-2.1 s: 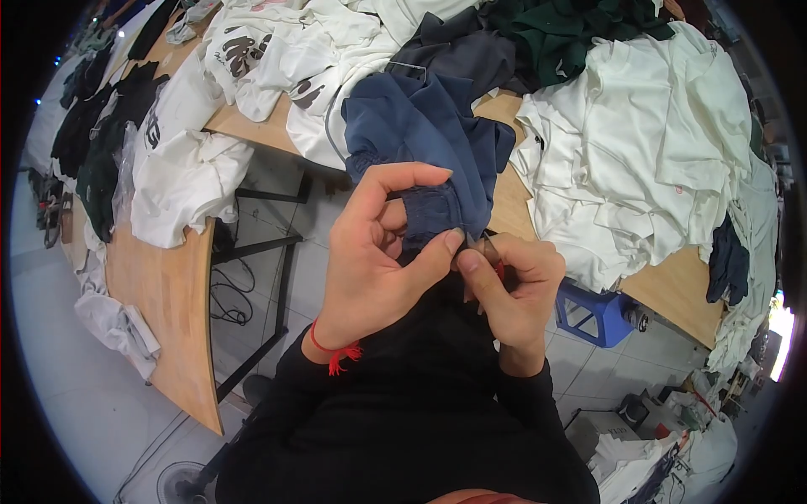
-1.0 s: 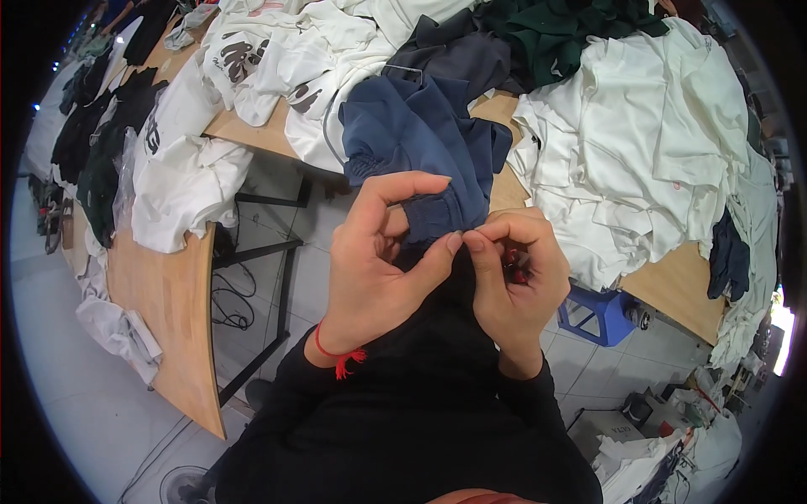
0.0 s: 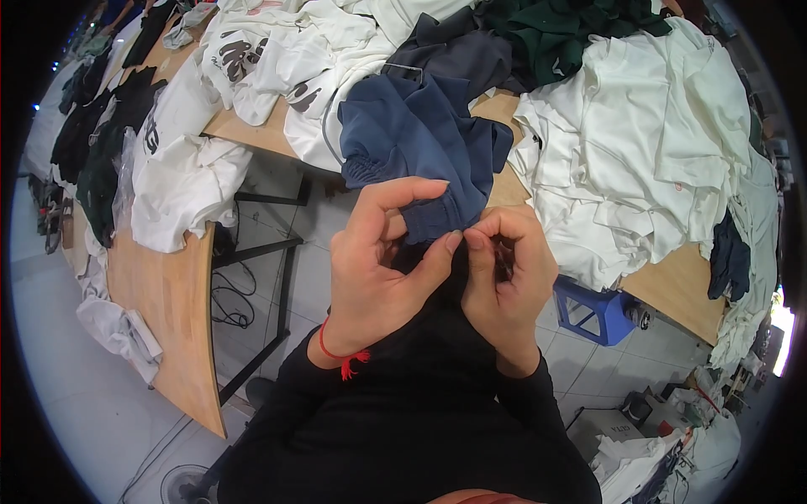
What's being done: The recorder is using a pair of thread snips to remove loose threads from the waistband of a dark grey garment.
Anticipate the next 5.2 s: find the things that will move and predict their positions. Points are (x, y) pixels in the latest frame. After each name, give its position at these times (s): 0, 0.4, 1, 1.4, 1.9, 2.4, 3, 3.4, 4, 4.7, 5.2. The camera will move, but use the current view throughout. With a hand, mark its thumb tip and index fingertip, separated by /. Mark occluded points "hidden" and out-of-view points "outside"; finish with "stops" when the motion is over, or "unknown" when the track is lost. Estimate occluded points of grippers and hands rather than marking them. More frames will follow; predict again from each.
blue-grey garment: (424, 144) (426, 143) (422, 141) (424, 144) (409, 134) (423, 142) (424, 144) (424, 143) (422, 143) stops
red-handled thread snips: (503, 258) (502, 259) (500, 259) (496, 256) (491, 253) (481, 241) (480, 240) (478, 240) (490, 241) (478, 254) (480, 250)
left hand: (448, 238)/(429, 185) (450, 241)/(435, 185) (442, 234)/(421, 182) (445, 243)/(427, 190) (441, 227)/(420, 170) (437, 221)/(417, 170) (446, 222)/(421, 167) (438, 229)/(419, 176) (438, 231)/(414, 171) (433, 228)/(404, 164) (437, 234)/(404, 168)
right hand: (464, 230)/(482, 226) (467, 227)/(487, 225) (456, 231)/(475, 228) (468, 230)/(482, 229) (465, 246)/(445, 259) (453, 237)/(437, 252) unknown

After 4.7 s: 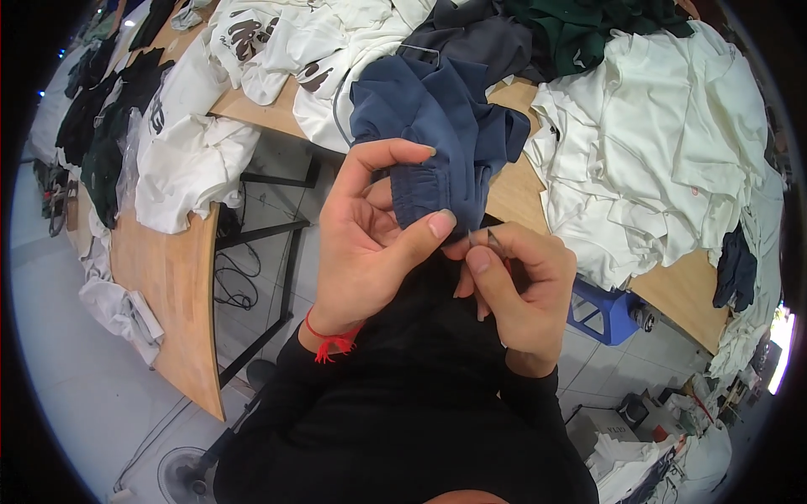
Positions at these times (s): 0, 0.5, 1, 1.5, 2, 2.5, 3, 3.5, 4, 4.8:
red-handled thread snips: (493, 247) (495, 243) (497, 241) (495, 237) (491, 238) (491, 243) (512, 241) (517, 256) hidden hidden
left hand: (447, 216)/(418, 146) (451, 223)/(419, 151) (452, 226)/(424, 151) (452, 231)/(423, 155) (450, 223)/(422, 155) (453, 229)/(425, 160) (455, 230)/(422, 159) (456, 226)/(425, 163) (454, 217)/(422, 158) (459, 222)/(432, 169)
right hand: (467, 247)/(454, 246) (471, 244)/(456, 246) (473, 240)/(458, 248) (472, 238)/(456, 249) (469, 235)/(455, 244) (475, 237)/(466, 255) (487, 232)/(476, 244) (472, 222)/(493, 220) (516, 201)/(528, 205) (500, 199)/(516, 204)

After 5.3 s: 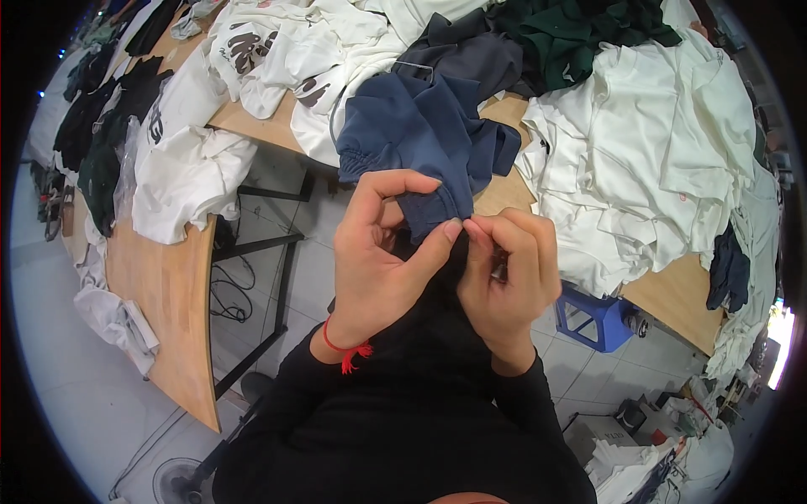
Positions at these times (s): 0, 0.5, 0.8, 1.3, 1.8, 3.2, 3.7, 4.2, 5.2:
blue-grey garment: (424, 139) (425, 140) (426, 142) (424, 141) (425, 140) (428, 141) (429, 141) (433, 144) (488, 148)
red-handled thread snips: (499, 267) (534, 256) (521, 258) (498, 261) (495, 256) (503, 281) (514, 276) (498, 271) hidden
left hand: (452, 229)/(427, 182) (452, 225)/(425, 180) (447, 231)/(422, 181) (440, 232)/(416, 178) (443, 236)/(422, 182) (451, 247)/(427, 177) (454, 243)/(423, 167) (441, 245)/(434, 179) (435, 209)/(439, 162)
right hand: (472, 223)/(483, 213) (502, 214)/(508, 206) (550, 209)/(541, 205) (456, 241)/(479, 217) (453, 244)/(477, 227) (471, 229)/(485, 223) (478, 234)/(485, 208) (478, 235)/(478, 227) (458, 233)/(467, 209)

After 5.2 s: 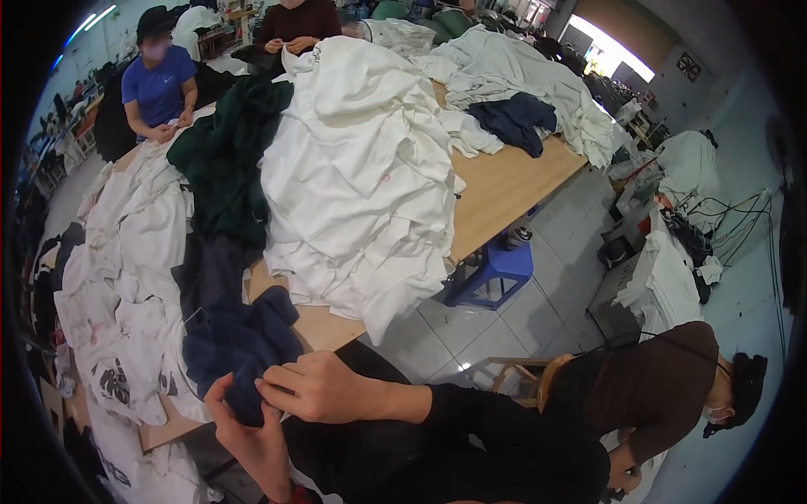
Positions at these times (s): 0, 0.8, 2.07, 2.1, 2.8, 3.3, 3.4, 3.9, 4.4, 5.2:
blue-grey garment: (242, 344) (215, 352) (218, 366) stops
red-handled thread snips: hidden (310, 381) (318, 343) (315, 353) (307, 369) (301, 381) (299, 384) (289, 375) (284, 372) (283, 373)
left hand: (261, 398)/(231, 379) (274, 381)/(240, 364) (270, 390)/(238, 375) (269, 390)/(238, 375) (266, 394)/(242, 381) (261, 392)/(239, 380) (262, 392)/(242, 379) (257, 383)/(244, 371) stops
right hand: (283, 397)/(267, 383) (283, 370)/(262, 365) (292, 334)/(293, 340) (288, 346)/(285, 349) (279, 374)/(268, 371) (292, 391)/(287, 399) (289, 399)/(286, 408) (279, 388)/(283, 402) (276, 385)/(278, 399) (270, 379)/(278, 401)

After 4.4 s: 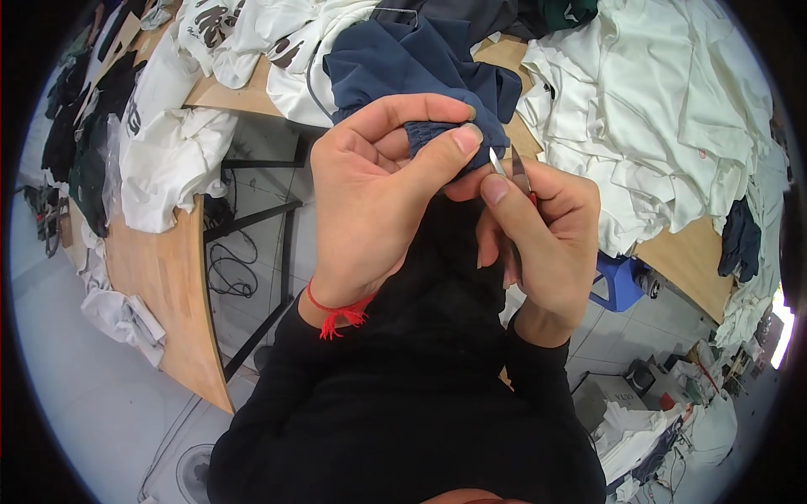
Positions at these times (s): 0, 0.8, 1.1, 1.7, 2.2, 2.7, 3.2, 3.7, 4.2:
red-handled thread snips: (518, 180) (515, 178) (517, 177) (512, 181) (515, 177) (565, 185) (529, 198) (561, 191) (527, 200)
left hand: (468, 138)/(460, 109) (462, 142)/(455, 110) (461, 138)/(452, 112) (460, 143)/(451, 110) (466, 144)/(456, 114) (461, 147)/(450, 112) (466, 164)/(457, 126) (456, 158)/(447, 124) (461, 167)/(452, 132)
right hand: (486, 178)/(462, 194) (491, 166)/(457, 194) (493, 168)/(459, 196) (488, 172)/(455, 196) (492, 168)/(462, 199) (514, 159)/(518, 156) (488, 153)/(504, 156) (525, 160)/(520, 166) (477, 162)/(501, 159)

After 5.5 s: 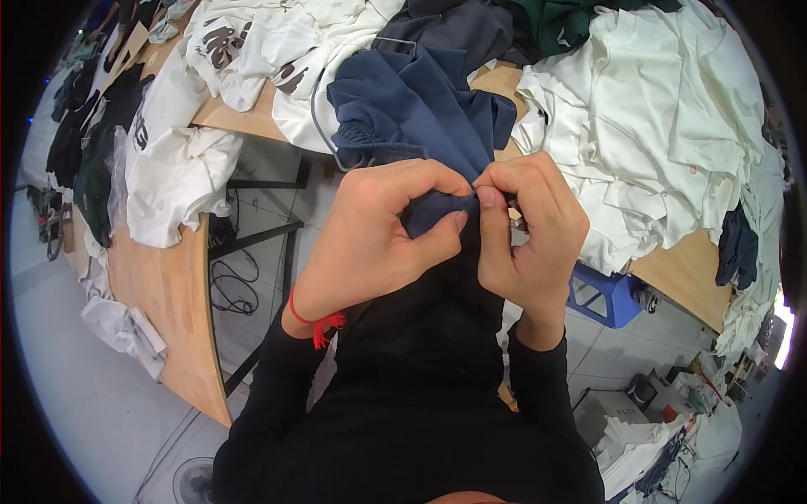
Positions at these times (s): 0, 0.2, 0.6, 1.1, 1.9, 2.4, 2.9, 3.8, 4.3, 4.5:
blue-grey garment: (420, 120) (422, 121) (417, 119) (420, 113) (418, 118) (420, 122) (420, 119) (420, 118) (374, 116) (363, 110)
red-handled thread snips: (517, 215) (530, 214) (536, 210) (533, 193) (507, 232) (510, 239) (510, 236) (512, 233) (511, 235) (511, 219)
left hand: (447, 219)/(455, 191) (454, 225)/(459, 199) (463, 221)/(465, 199) (453, 223)/(469, 179) (454, 238)/(468, 211) (451, 243)/(469, 217) (447, 242)/(467, 216) (447, 242)/(470, 215) (471, 236)/(483, 212) (468, 220)/(477, 197)
right hand: (492, 195)/(490, 187) (479, 185)/(487, 181) (481, 184)/(489, 182) (490, 172)/(495, 166) (508, 236)/(507, 217) (498, 249)/(504, 235) (499, 248)/(505, 235) (498, 243)/(511, 234) (513, 226)/(510, 213) (528, 216)/(513, 197)

